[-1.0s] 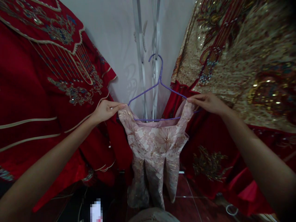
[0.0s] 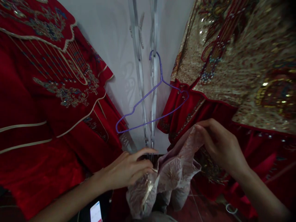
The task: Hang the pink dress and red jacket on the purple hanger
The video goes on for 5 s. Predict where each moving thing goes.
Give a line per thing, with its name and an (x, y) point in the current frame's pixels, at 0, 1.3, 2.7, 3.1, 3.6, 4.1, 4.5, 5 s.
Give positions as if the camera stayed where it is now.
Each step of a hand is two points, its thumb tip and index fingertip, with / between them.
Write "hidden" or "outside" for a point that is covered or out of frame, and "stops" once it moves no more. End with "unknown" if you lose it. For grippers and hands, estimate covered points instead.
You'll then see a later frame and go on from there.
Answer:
pink dress: (169, 176) (178, 166) (156, 167) (159, 162) (161, 164) (155, 163) stops
short red jacket: (121, 199) (133, 175) (107, 166) (113, 151) (113, 146) (132, 108) (135, 108) (147, 112)
left hand: (148, 166)/(151, 166) (147, 131)/(149, 133) (109, 113)/(111, 112) (121, 95)/(124, 95) (135, 84)/(137, 80) (135, 89)/(131, 88) (131, 79)/(130, 83) (130, 88)/(131, 81)
right hand: (197, 129)/(196, 129) (221, 106)/(219, 108) (193, 96)/(193, 100) (193, 96)/(194, 102) (185, 95)/(191, 104) (154, 108)/(148, 113) (148, 104)/(144, 111) (157, 109)/(155, 107)

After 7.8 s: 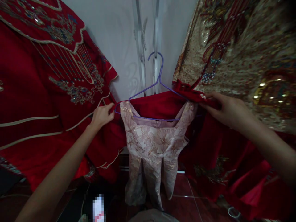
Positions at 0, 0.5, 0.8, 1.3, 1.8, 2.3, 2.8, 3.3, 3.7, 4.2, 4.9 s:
short red jacket: (160, 106) (154, 108) (156, 108) (154, 110) (154, 111) (159, 124) (157, 126) (160, 127) (158, 129) (158, 130) (156, 127)
left hand: (112, 112)/(114, 108) (116, 99)/(118, 96) (131, 106)/(128, 103) (132, 110)/(128, 112) (127, 109)/(122, 113) (156, 116)/(157, 110) (151, 122)/(148, 118) (147, 116)/(143, 114) (149, 124)/(148, 121) (151, 124)/(152, 121) (153, 124)/(154, 125)
right hand: (201, 106)/(202, 100) (197, 103)/(200, 112) (189, 111)/(196, 108) (168, 114)/(171, 111) (167, 113)/(172, 116) (164, 117)/(168, 115) (159, 123)/(159, 117) (160, 128)/(159, 123) (156, 123)/(156, 119) (157, 122)/(156, 119) (156, 121)/(155, 116)

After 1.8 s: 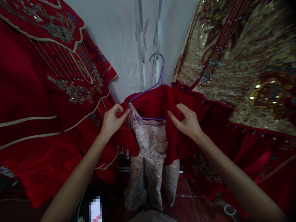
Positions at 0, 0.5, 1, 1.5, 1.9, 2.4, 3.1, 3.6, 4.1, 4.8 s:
short red jacket: (155, 111) (159, 125) (158, 126) (161, 127) (159, 129) (159, 130) (157, 127) (157, 125) (158, 130) (157, 128)
left hand: (128, 109)/(123, 113) (157, 116)/(158, 110) (151, 122)/(149, 118) (148, 117)/(144, 114) (150, 124)/(149, 121) (152, 124)/(153, 122) (154, 124)/(155, 125) (152, 124)/(157, 119) (155, 136)/(155, 129) (135, 136)/(130, 132)
right hand: (168, 113)/(172, 117) (165, 118)/(169, 115) (160, 123)/(160, 117) (161, 128)/(161, 123) (157, 123)/(157, 119) (158, 122)/(157, 119) (157, 122)/(156, 116) (156, 143)/(160, 124) (155, 153)/(148, 143) (142, 136)/(138, 131)

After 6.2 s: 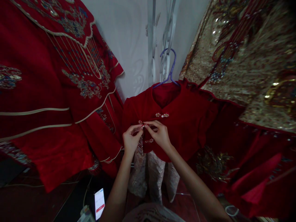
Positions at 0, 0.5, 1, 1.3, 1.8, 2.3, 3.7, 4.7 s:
left hand: (143, 129)/(142, 126) (146, 146)/(146, 142) (150, 146)/(148, 144) (149, 147)/(147, 142) (150, 146)/(148, 142) (148, 144)/(148, 142) (152, 150)/(150, 150) (144, 126)/(144, 125)
right hand: (147, 126)/(144, 123) (156, 140)/(155, 136) (157, 142)/(155, 138) (155, 143)/(155, 143) (153, 142)/(153, 143) (156, 141)/(155, 140) (155, 148)/(156, 147) (158, 156)/(161, 154)

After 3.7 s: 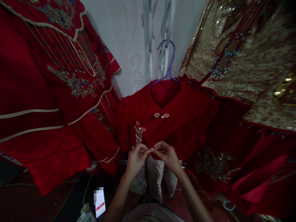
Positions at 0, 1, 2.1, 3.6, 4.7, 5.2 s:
pink dress: (155, 176) (155, 176) (155, 176) (160, 150) (167, 150) (163, 146)
short red jacket: (163, 123) (163, 125) (168, 127) (117, 135) (133, 141) (121, 140)
left hand: (150, 151)/(148, 151) (141, 127)/(141, 126) (164, 118)/(165, 119) (117, 98)/(117, 96) (134, 101)/(136, 99) (122, 95)/(120, 93)
right hand: (153, 150)/(155, 148) (157, 159)/(159, 156) (173, 151)/(171, 150) (195, 99)/(198, 104) (204, 100)/(200, 100) (213, 97)/(214, 99)

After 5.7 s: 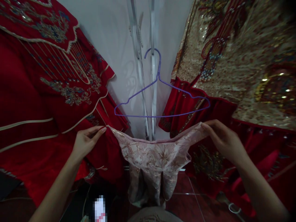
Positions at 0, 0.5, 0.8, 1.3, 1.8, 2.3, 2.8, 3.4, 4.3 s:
pink dress: (155, 163) (181, 170) (199, 175) (195, 174) (180, 172) (159, 165) (154, 159) (157, 161) (164, 158)
short red jacket: (111, 163) (138, 165) (152, 159) (147, 163) (132, 167) (103, 157) (104, 156) (108, 153) (109, 154)
left hand: (105, 130)/(105, 128) (158, 128)/(162, 129) (159, 133)/(161, 132) (164, 137)/(165, 136) (132, 126)/(133, 124) (104, 121)/(105, 122) (102, 121)/(103, 120) (105, 115)/(106, 114) (92, 108)/(91, 109)
right hand: (202, 128)/(202, 128) (229, 114)/(227, 115) (268, 110)/(268, 108) (236, 98)/(235, 98) (210, 94)/(209, 95) (195, 98)/(199, 99) (194, 98)/(198, 100) (195, 99)/(199, 99) (192, 97)/(196, 100)

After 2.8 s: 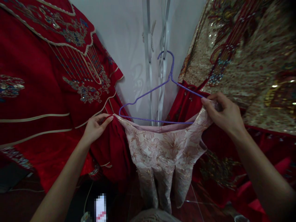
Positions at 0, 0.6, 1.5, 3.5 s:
pink dress: (162, 157) (164, 159) (170, 157) (167, 157)
short red jacket: (113, 151) (118, 149) (118, 150) (155, 111)
purple hanger: (171, 82) (171, 82) (169, 84) (165, 85)
left hand: (113, 118)/(114, 118) (117, 112)/(117, 112) (105, 105)/(103, 107) (130, 92)/(128, 96)
right hand: (202, 101)/(206, 103) (203, 102)/(208, 102) (201, 100)/(204, 103) (181, 111)/(185, 106)

